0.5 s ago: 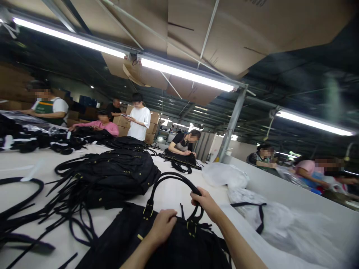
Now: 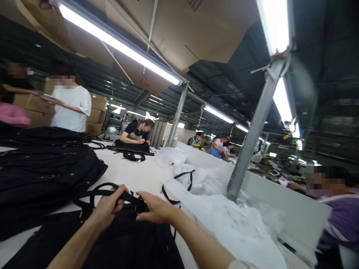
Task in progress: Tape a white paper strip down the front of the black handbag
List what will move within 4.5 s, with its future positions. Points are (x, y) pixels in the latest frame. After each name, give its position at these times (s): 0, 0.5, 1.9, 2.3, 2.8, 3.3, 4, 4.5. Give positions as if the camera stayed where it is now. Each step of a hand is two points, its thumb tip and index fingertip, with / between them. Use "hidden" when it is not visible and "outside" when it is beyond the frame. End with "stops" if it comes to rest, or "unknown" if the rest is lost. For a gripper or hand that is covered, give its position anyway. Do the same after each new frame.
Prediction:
black handbag with gold hardware: (109, 243) (117, 235) (80, 251) (79, 254) (76, 258) (72, 258) stops
small white tie strip: hidden hidden (128, 208) (124, 213) (134, 211) (136, 208) (132, 190) (129, 190)
left hand: (128, 183)/(126, 191) (127, 188)/(126, 187) (123, 188)/(120, 194) (123, 187)/(123, 191) (129, 223)/(127, 225) (124, 194)/(129, 200) (123, 193)/(123, 195) (119, 190)/(119, 191)
right hand: (141, 213)/(140, 195) (241, 231)/(235, 224) unknown

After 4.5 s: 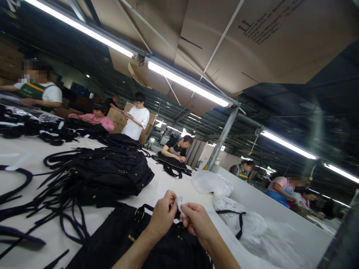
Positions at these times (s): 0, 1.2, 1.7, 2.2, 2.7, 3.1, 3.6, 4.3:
black handbag with gold hardware: (146, 247) (146, 250) (150, 254) (150, 254) (150, 254) outside outside outside
small white tie strip: (179, 205) (177, 194) (178, 187) (174, 191) (170, 195) stops
left hand: (177, 203)/(177, 204) (168, 201)/(174, 203) (166, 197)/(174, 184) (167, 201)/(175, 184) outside outside unknown
right hand: (179, 206)/(181, 215) (179, 176)/(182, 181) (180, 171)/(182, 176) (192, 218)/(185, 209) outside outside unknown

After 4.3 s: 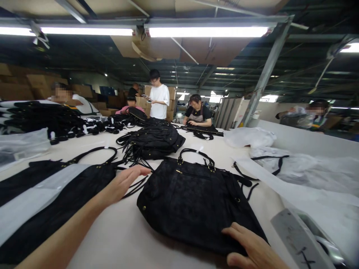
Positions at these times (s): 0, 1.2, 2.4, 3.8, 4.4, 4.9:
black handbag with gold hardware: (194, 203) (194, 191) (190, 188) (189, 187) (186, 186) (190, 182)
left hand: (143, 174)/(151, 178) (179, 184)/(173, 186) (207, 195)/(201, 193) (202, 189)/(198, 190) (205, 192)/(201, 193) (203, 198)/(201, 192)
right hand: (227, 258)/(223, 232) (215, 205)/(222, 202) (213, 200)/(218, 199) (245, 226)/(254, 211) (221, 210)/(223, 188) unknown

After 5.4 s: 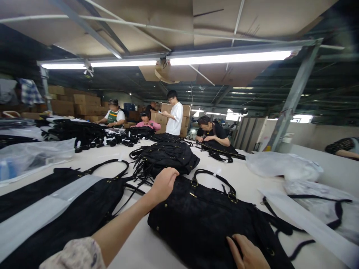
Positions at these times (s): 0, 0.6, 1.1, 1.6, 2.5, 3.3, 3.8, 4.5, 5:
black handbag with gold hardware: (210, 228) (207, 230) (210, 230) (211, 228) (213, 231) (201, 220) (205, 221) (202, 220) (200, 221)
left hand: (177, 178)/(181, 182) (185, 213)/(181, 214) (186, 235)/(189, 219) (184, 236)/(183, 240) (190, 242)/(201, 241) outside outside/(260, 268) outside outside
right hand: (233, 246)/(227, 239) (235, 261)/(231, 243) (244, 266)/(237, 253) outside outside outside outside outside outside

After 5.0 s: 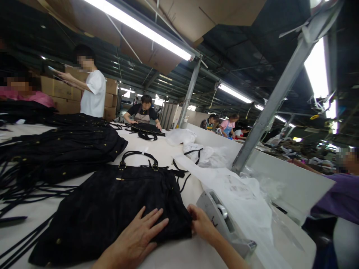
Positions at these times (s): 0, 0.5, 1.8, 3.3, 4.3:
black handbag with gold hardware: (123, 209) (121, 212) (123, 203) (126, 209) (132, 212)
right hand: (189, 224)/(190, 220) (151, 211)/(142, 191) (122, 225)/(116, 214) (111, 251)/(101, 229) (116, 252)/(84, 263)

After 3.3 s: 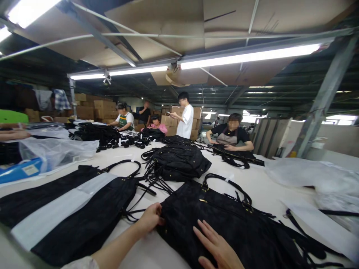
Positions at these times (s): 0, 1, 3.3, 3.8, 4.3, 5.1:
black handbag with gold hardware: (213, 228) (225, 238) (223, 235) stops
wide white paper strip: hidden hidden (219, 187) (226, 178) (226, 222) (226, 227)
left hand: (163, 224)/(165, 212) (164, 234)/(170, 222) unknown
right hand: (200, 258)/(193, 229) (204, 263)/(183, 245) (227, 191)/(232, 189) (226, 186)/(226, 185) (232, 241)/(223, 233) (246, 264)/(226, 247)

